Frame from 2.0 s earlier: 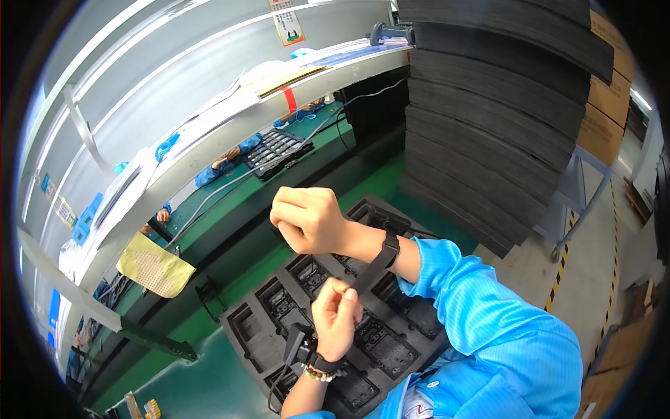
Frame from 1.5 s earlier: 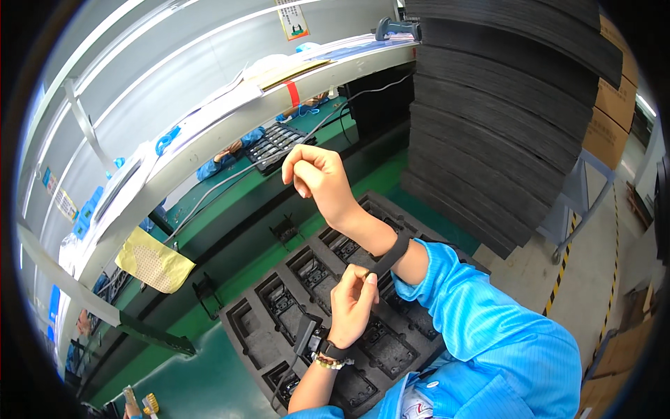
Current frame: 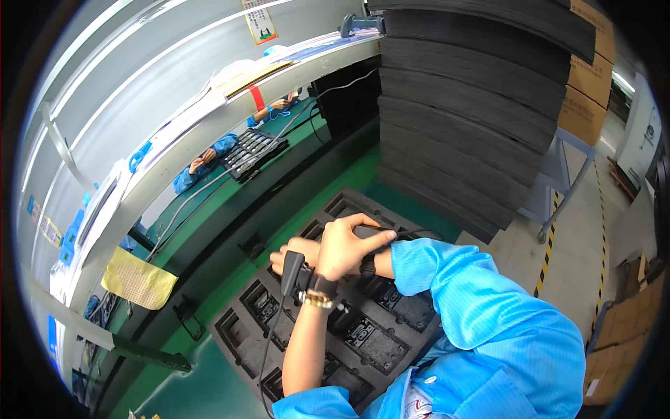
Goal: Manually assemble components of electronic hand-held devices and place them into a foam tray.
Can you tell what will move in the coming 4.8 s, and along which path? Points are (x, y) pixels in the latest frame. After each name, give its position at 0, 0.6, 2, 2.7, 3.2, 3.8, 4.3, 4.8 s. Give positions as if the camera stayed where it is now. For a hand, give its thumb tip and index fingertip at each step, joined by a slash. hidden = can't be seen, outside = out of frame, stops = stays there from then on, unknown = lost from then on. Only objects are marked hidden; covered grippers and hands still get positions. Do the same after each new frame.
left hand: (389, 237)/(377, 231) (428, 286)/(414, 263) (210, 306)/(209, 269) (234, 236)/(258, 223) (213, 228)/(231, 218) (263, 237)/(279, 233) (268, 235)/(283, 231) (248, 336)/(237, 329)
right hand: (308, 282)/(304, 278) (313, 287)/(302, 283) (327, 385)/(323, 368) (314, 383)/(308, 365) (316, 378)/(326, 367) (311, 350)/(319, 343) (320, 352)/(320, 342) (354, 239)/(358, 225)

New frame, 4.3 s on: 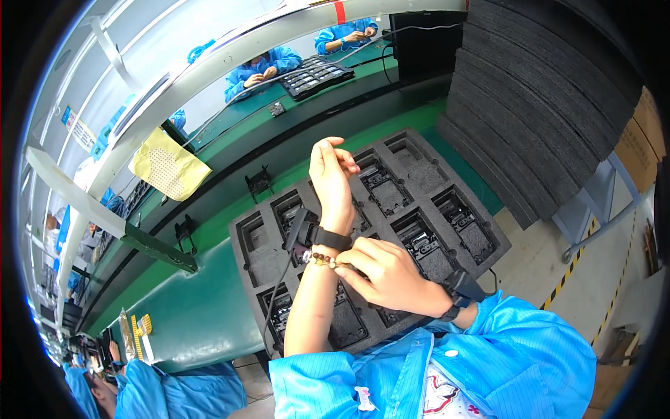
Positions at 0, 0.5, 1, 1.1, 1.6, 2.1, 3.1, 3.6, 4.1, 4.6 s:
black plastic device housing: (291, 216) (291, 216) (300, 219) (295, 220) (253, 165) (291, 182) (297, 181) (307, 191) (297, 197) (296, 182)
black plastic device housing: (383, 185) (383, 185) (378, 182) (372, 184) (379, 145) (334, 170) (333, 183) (327, 192) (325, 186) (332, 167)
left hand: (324, 139)/(341, 140) (269, 244)/(260, 234) (289, 235)/(274, 219) (275, 230)/(269, 226) (266, 188)/(268, 168) (273, 196)/(304, 183) (276, 203)/(296, 190) (309, 203)/(302, 193) (287, 201)/(312, 196) (285, 198)/(291, 195)
right hand: (342, 270)/(345, 260) (405, 174)/(412, 163) (401, 183)/(391, 161) (393, 180)/(385, 162) (383, 151)/(381, 143) (339, 177)/(326, 163) (346, 167)/(341, 174) (323, 198)/(326, 179) (332, 188)/(319, 182) (348, 156)/(331, 164)

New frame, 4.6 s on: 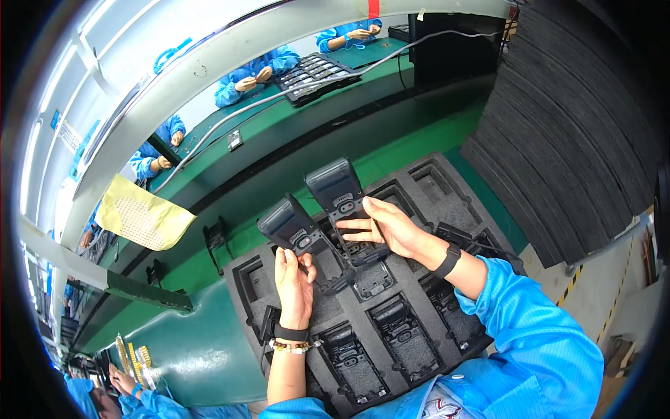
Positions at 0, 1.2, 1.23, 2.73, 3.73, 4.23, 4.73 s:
black plastic device housing: (305, 243) (307, 249) (306, 251) (292, 203) stops
black plastic device housing: (347, 209) (344, 216) (341, 220) (322, 169) stops
left hand: (288, 248)/(295, 242) (323, 276)/(282, 231) (322, 283)/(281, 233) (325, 191)/(326, 187) (445, 315)/(437, 314) (433, 297)/(427, 296) (427, 296)/(420, 293)
right hand: (367, 197)/(344, 203) (347, 261)/(337, 214) (347, 266)/(338, 216) (351, 130)/(352, 122) (404, 173)/(406, 174) (333, 223)/(338, 227) (334, 195)/(326, 211)

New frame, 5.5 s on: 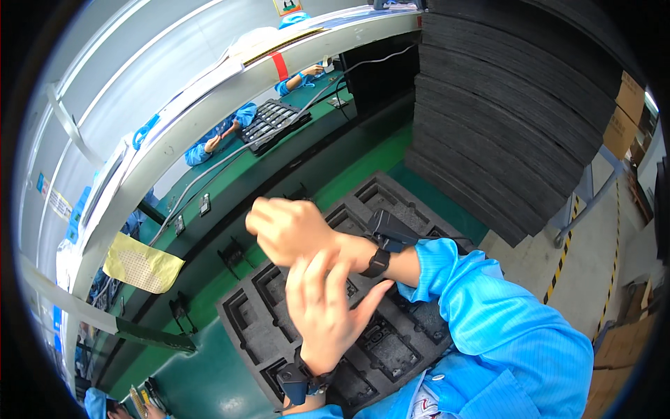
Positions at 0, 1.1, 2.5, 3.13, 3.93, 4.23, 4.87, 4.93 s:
left hand: (378, 281)/(341, 259) (393, 302)/(398, 270) (295, 398)/(277, 382) (354, 334)/(355, 316) (355, 332)/(363, 315) (314, 286)/(320, 275) (257, 258)/(261, 254) (253, 257)/(254, 252)
right hand: (265, 229)/(263, 229) (325, 297)/(320, 292) (341, 265)/(326, 240) (333, 392)/(301, 368) (350, 367)/(318, 352) (310, 327)/(287, 305) (302, 347)/(312, 338) (300, 346)/(314, 343)

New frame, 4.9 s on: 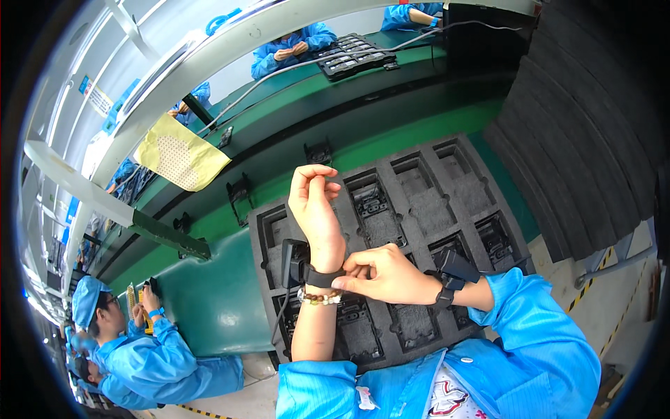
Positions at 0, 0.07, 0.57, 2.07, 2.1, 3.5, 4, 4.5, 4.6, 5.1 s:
left hand: (320, 174)/(326, 170) (316, 171)/(321, 166) (310, 177)/(311, 170) (342, 180)/(345, 173) (345, 181)/(347, 173) (364, 144)/(372, 142) (370, 155)/(379, 154) (344, 152)/(354, 152) (354, 153)/(364, 153) (399, 197)/(405, 194)
right hand: (338, 285)/(349, 277) (336, 283)/(350, 283) (342, 279)/(363, 285) (343, 268)/(360, 290) (343, 267)/(360, 290) (341, 277)/(345, 260) (352, 268)/(358, 261) (348, 226)/(355, 227) (351, 229)/(356, 227) (363, 245)/(332, 190)

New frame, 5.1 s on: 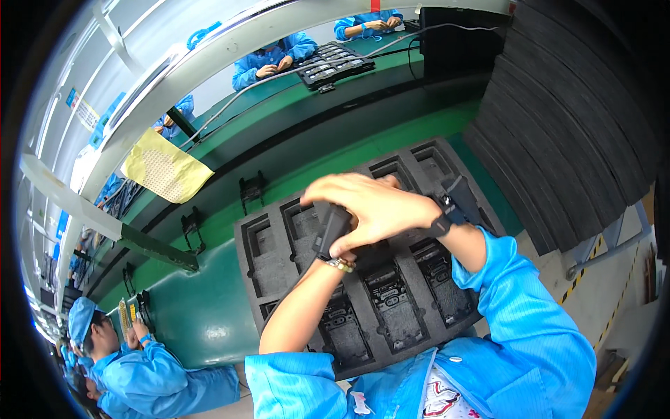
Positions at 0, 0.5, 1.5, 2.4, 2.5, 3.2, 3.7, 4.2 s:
left hand: (376, 203)/(382, 199) (398, 234)/(406, 227) (447, 331)/(459, 338) (411, 340)/(422, 315) (411, 315)/(409, 279) (311, 175)/(296, 167) (356, 170)/(351, 162) (369, 183)/(381, 157)
right hand: (341, 251)/(308, 199) (370, 258)/(348, 235) (405, 348)/(392, 336) (429, 320)/(424, 308) (415, 292)/(411, 281) (353, 240)/(345, 225) (368, 218)/(371, 216) (378, 206)/(379, 198)

